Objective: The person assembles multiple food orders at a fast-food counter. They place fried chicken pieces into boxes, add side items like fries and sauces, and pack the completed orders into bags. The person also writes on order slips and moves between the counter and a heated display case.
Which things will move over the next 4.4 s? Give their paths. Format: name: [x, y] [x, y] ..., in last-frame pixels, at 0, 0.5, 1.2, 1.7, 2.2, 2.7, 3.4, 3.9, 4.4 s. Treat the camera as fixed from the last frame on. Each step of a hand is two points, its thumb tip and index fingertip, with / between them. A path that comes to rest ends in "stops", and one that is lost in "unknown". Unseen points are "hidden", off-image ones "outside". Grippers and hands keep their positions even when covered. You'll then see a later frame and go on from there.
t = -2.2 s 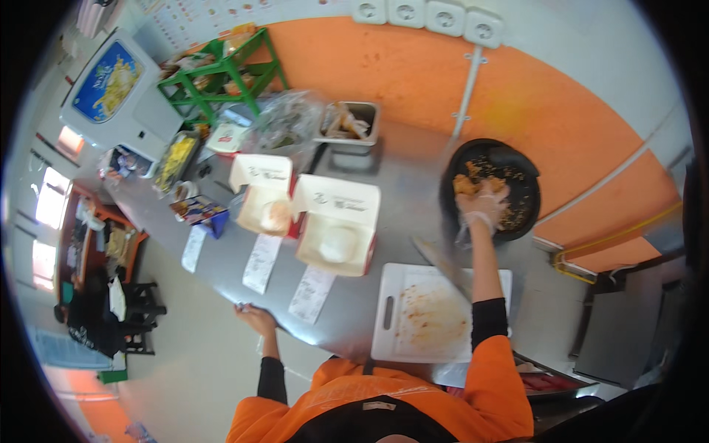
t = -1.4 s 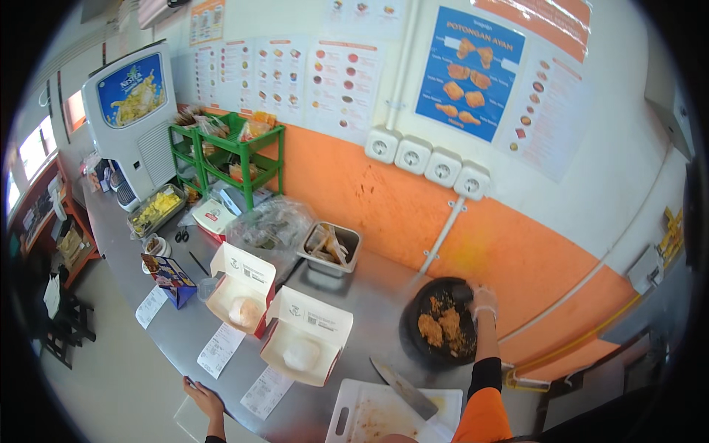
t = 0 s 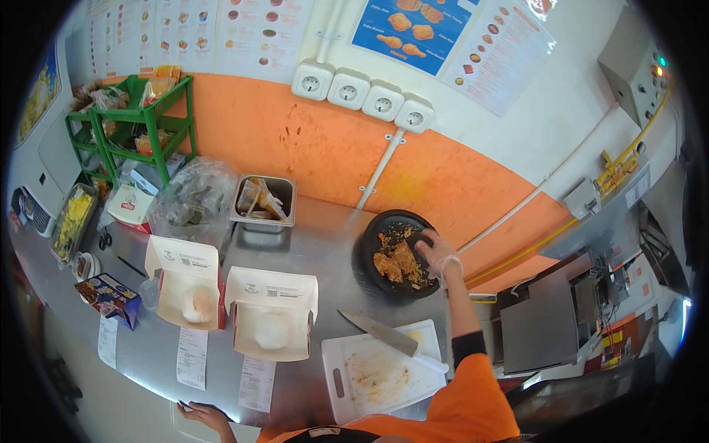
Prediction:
black stone pestle: [424, 240] [412, 250] [401, 255] [400, 254] [403, 263] [409, 249] [418, 251] [408, 242] [398, 222]
right hand: [417, 246]/[421, 235] [410, 247]/[418, 238] [400, 259]/[406, 245] [403, 249]/[406, 246] [405, 263]/[409, 253] [412, 247]/[411, 243] [419, 247]/[422, 239] [410, 242]/[412, 235] [412, 228]/[412, 214]

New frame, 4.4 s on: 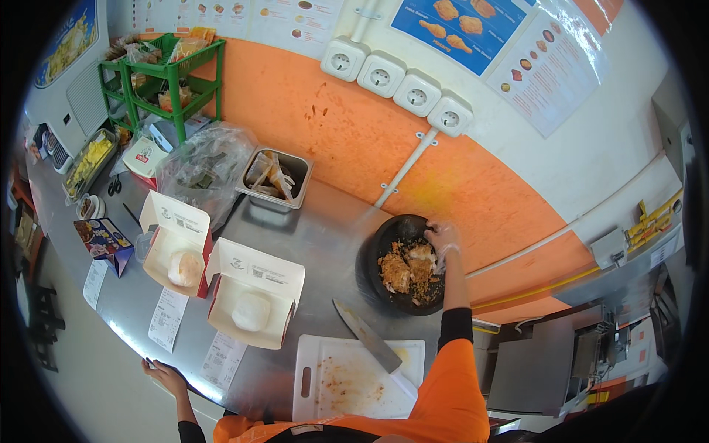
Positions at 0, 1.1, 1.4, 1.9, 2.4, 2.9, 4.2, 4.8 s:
smashed fried chicken piece: [421, 264] [428, 272] [423, 268] [389, 296] [267, 305] [268, 313] stops
left hand: [151, 360]/[141, 359] [156, 354]/[147, 349] [156, 355]/[147, 351] [161, 355]/[147, 352] [205, 338]/[198, 313] [217, 319]/[210, 295] [218, 310]/[216, 300] [214, 317]/[211, 303]
right hand: [427, 237]/[430, 223] [418, 273]/[424, 251] [415, 279]/[422, 253] [403, 304]/[406, 278] [259, 313]/[272, 296] [306, 313]/[308, 305] [400, 270]/[420, 267] [395, 269]/[407, 253]

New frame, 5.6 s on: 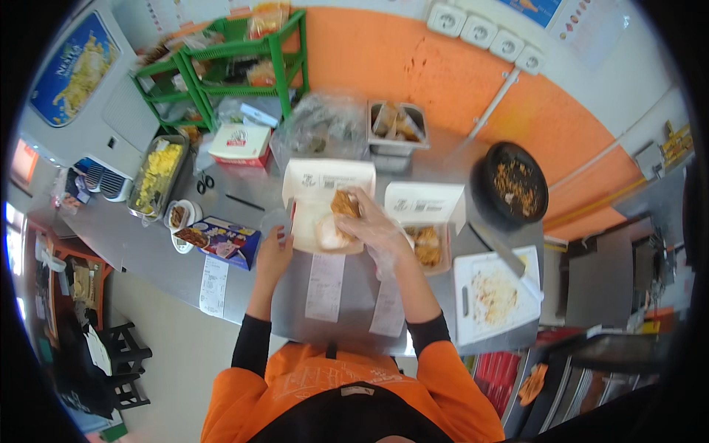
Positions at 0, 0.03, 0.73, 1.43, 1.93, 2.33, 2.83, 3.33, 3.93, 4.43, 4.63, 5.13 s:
smashed fried chicken piece: [346, 205] [338, 205] [343, 212] [343, 224] stops
red sauce packet: hidden hidden hidden hidden hidden hidden hidden [267, 73] [241, 147] [294, 227] [316, 208] [314, 211]
red sauce packet: hidden hidden hidden hidden hidden hidden hidden hidden [264, 5] [408, 225] [393, 226] [396, 227]
left hand: [288, 238]/[279, 228] [290, 238]/[283, 228] [294, 236]/[293, 227] [284, 296]/[293, 281] [311, 310]/[316, 299] [360, 316]/[366, 309] [243, 86]/[244, 75] [267, 89]/[266, 85] [231, 144]/[245, 126] [279, 227]/[295, 224] [309, 212]/[320, 205] [278, 154]/[282, 146]
right hand: [343, 220]/[349, 191] [331, 223]/[340, 194] [334, 214]/[354, 206] [414, 273]/[416, 272] [448, 327]/[452, 326] [447, 318]/[452, 315] [347, 215]/[345, 212] [280, 35]/[285, 30] [272, 11]/[280, 10] [422, 223]/[421, 219] [391, 232]/[392, 232] [425, 271]/[425, 258]

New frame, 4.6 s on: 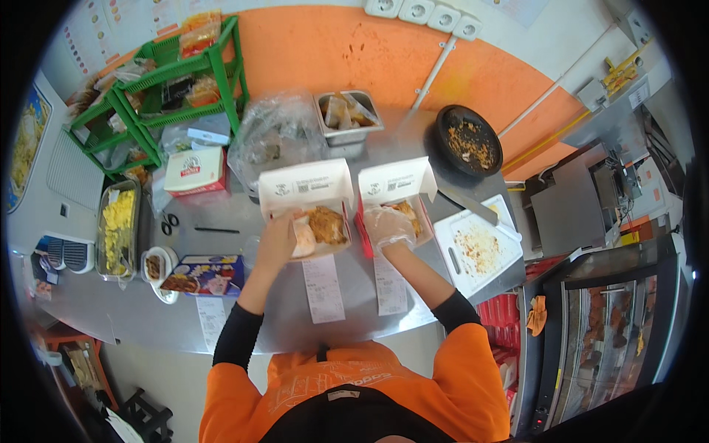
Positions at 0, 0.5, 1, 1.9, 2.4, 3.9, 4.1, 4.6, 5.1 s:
green sambal packet: hidden hidden hidden [273, 142] [252, 112] [281, 136] [281, 138] [293, 160] [309, 212]
green sambal packet: hidden hidden hidden hidden [255, 89] [327, 134] [348, 133] [396, 222] [329, 256]
left hand: [291, 222]/[299, 212] [251, 172]/[251, 163] [273, 158]/[274, 151] [273, 154]/[272, 138] [253, 101]/[249, 81] [311, 122]/[305, 119] [305, 122]/[298, 120] [284, 156]/[279, 150] [299, 216]/[297, 214]
right hand: [374, 218]/[374, 218] [420, 246]/[416, 234] [441, 296]/[441, 292] [428, 298]/[428, 294] [434, 283]/[433, 277] [342, 123]/[329, 118] [364, 128]/[350, 125] [395, 218]/[389, 207] [376, 233]/[373, 215]

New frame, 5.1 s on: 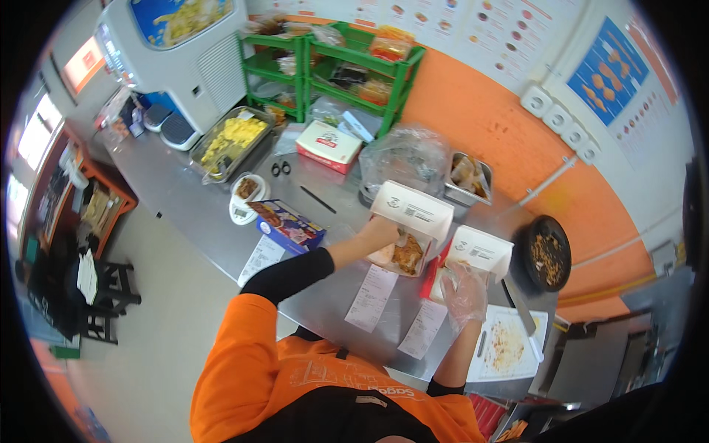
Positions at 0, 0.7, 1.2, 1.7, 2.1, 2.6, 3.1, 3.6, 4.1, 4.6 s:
green sambal packet: [397, 276] [286, 253] [311, 231] hidden hidden hidden hidden hidden hidden hidden
blue printed takeaway box: [288, 226] [288, 226] [304, 224] stops
small plastic tub of brown meat: [248, 188] [248, 188] [248, 188] [248, 188] [251, 190] [235, 247] [232, 246] [231, 241] [231, 245] [227, 246]
clear plastic lid: [343, 239] [343, 239] [343, 239] [354, 244] [338, 247] [244, 251] [233, 240] [234, 239] [233, 243] [229, 244]
left hand: [389, 234]/[389, 232] [251, 244]/[245, 224] [266, 250]/[278, 233] [247, 207]/[256, 171] [245, 203]/[260, 175] [232, 262]/[244, 234] [231, 250]/[237, 238] [232, 241]/[239, 231] [235, 245]/[243, 231] [228, 239]/[236, 232]
right hand: [446, 279]/[451, 264] [279, 251]/[284, 247] [316, 232]/[321, 226] [351, 258]/[358, 252] [337, 266]/[344, 261] [253, 262]/[269, 252] [234, 246]/[259, 240] [238, 238]/[254, 230] [236, 240]/[246, 224] [227, 251]/[241, 233]

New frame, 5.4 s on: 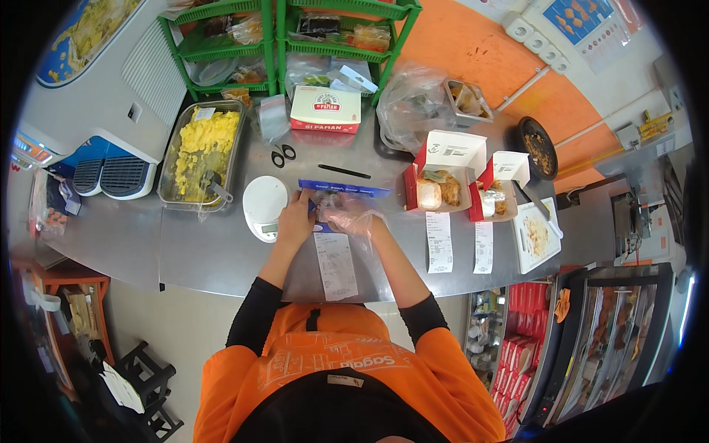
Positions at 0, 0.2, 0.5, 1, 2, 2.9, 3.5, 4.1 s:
small plastic tub of brown meat: [330, 206] [344, 206] [356, 209] stops
clear plastic lid: [330, 203] [344, 203] [356, 206] stops
grey measuring scoop: [214, 183] [214, 183] [214, 183] [214, 183] [214, 183] [214, 183] [215, 182] [237, 135]
left hand: [312, 212]/[310, 190] [307, 216]/[313, 186] [300, 216]/[308, 186] [300, 216]/[305, 190] [303, 214]/[305, 196] [304, 214]/[303, 194] [211, 204]/[204, 199] [214, 204]/[212, 201]
right hand: [326, 213]/[336, 204] [333, 203]/[340, 197] [341, 212]/[358, 200] [339, 205]/[375, 191] [356, 212]/[355, 193] [318, 225]/[314, 214] [224, 189]/[227, 180] [240, 159]/[243, 156]

